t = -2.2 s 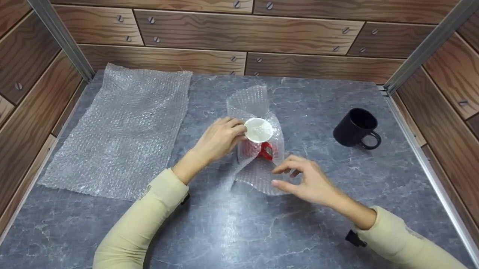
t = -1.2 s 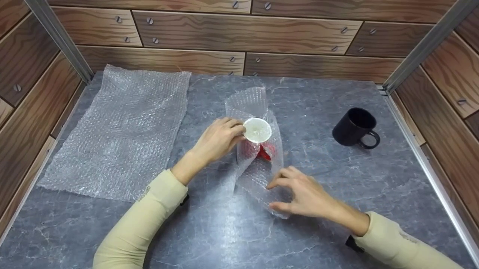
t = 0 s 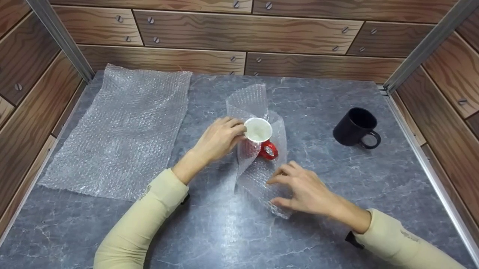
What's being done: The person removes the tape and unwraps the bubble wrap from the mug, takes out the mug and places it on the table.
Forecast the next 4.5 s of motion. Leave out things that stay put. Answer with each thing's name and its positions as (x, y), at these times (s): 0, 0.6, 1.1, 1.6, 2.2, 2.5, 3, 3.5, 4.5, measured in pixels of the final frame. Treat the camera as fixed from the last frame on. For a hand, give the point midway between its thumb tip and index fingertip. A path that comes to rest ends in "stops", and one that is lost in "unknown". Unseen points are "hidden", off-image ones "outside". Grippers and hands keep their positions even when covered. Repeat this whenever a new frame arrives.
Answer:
right hand: (276, 194) (284, 176) (292, 164) (304, 157) (317, 156) (320, 157) (319, 160) (315, 162) (313, 154)

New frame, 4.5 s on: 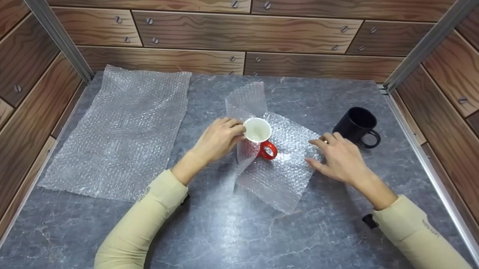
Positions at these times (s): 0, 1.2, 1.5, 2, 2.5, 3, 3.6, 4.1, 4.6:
left hand: (253, 139) (253, 139) (252, 139) (252, 139) (255, 144) (264, 157) (260, 153) (249, 152) (235, 154)
right hand: (313, 154) (273, 145) stops

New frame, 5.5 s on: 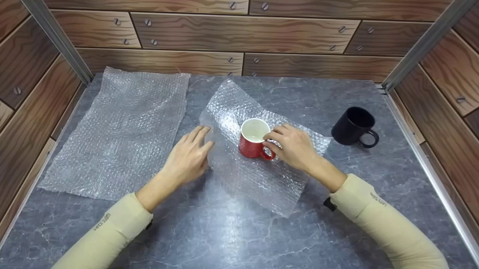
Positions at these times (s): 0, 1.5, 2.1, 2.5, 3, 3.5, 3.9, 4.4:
left hand: (216, 153) (201, 158) (201, 160) (205, 162) (215, 166) (228, 170) (238, 174) (241, 177)

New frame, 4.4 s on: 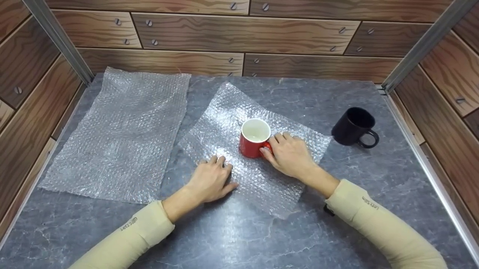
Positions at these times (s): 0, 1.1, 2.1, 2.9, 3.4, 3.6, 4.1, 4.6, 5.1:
red mug with white inside: (255, 138) (256, 138) (258, 142) (258, 145) (263, 145) (265, 145) (279, 143) (291, 139) (301, 136)
smaller bubble wrap sheet: (254, 149) (254, 149) (256, 154) (253, 152) (251, 151) (250, 150) (248, 150) (247, 148) (244, 145)
left hand: (241, 177) (242, 177) (239, 175) (236, 175) (232, 173) (231, 171) (228, 170) (224, 164) (220, 159)
right hand: (274, 150) (277, 150) (282, 153) (283, 154) (288, 156) (291, 156) (304, 154) (315, 152) (325, 148)

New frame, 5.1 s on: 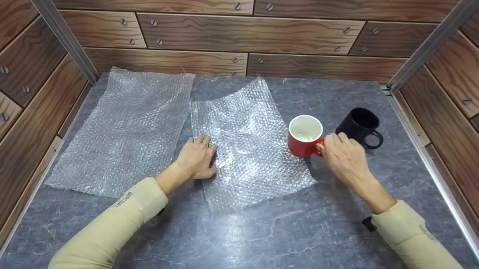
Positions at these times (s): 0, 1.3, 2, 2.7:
red mug with white inside: (305, 136) (319, 137) (323, 139) (325, 140)
smaller bubble wrap sheet: (247, 145) (244, 139) (243, 137) (243, 135)
left hand: (223, 159) (221, 148) (221, 142) (221, 139)
right hand: (329, 148) (342, 147) (346, 152) (346, 154)

